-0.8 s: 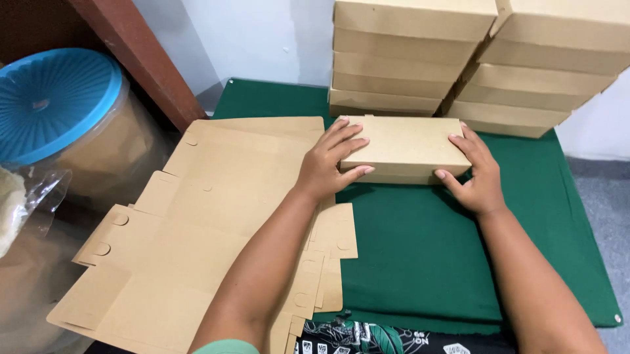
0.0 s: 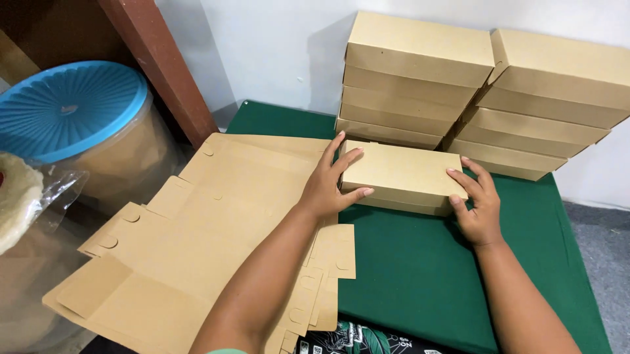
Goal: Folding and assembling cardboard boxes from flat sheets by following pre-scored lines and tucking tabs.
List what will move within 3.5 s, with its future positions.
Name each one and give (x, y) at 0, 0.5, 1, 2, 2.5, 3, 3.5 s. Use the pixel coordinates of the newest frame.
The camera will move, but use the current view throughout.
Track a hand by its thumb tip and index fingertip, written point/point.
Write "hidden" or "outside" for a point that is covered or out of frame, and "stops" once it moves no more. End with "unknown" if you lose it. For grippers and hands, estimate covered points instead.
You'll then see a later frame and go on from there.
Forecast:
folded brown cardboard box: (402, 177) (401, 177) (400, 171) (374, 153) (270, 109) (276, 105) (282, 100)
left hand: (370, 191)/(363, 153) (358, 185)/(349, 138) (394, 182)/(382, 149) (323, 152)/(304, 130) (217, 101)/(213, 114) (248, 102)/(225, 111) (306, 139)/(305, 127)
right hand: (450, 196)/(449, 172) (464, 174)/(452, 155) (414, 181)/(419, 156) (438, 189)/(450, 153) (373, 186)/(371, 157) (307, 153)/(317, 122) (307, 164)/(319, 142)

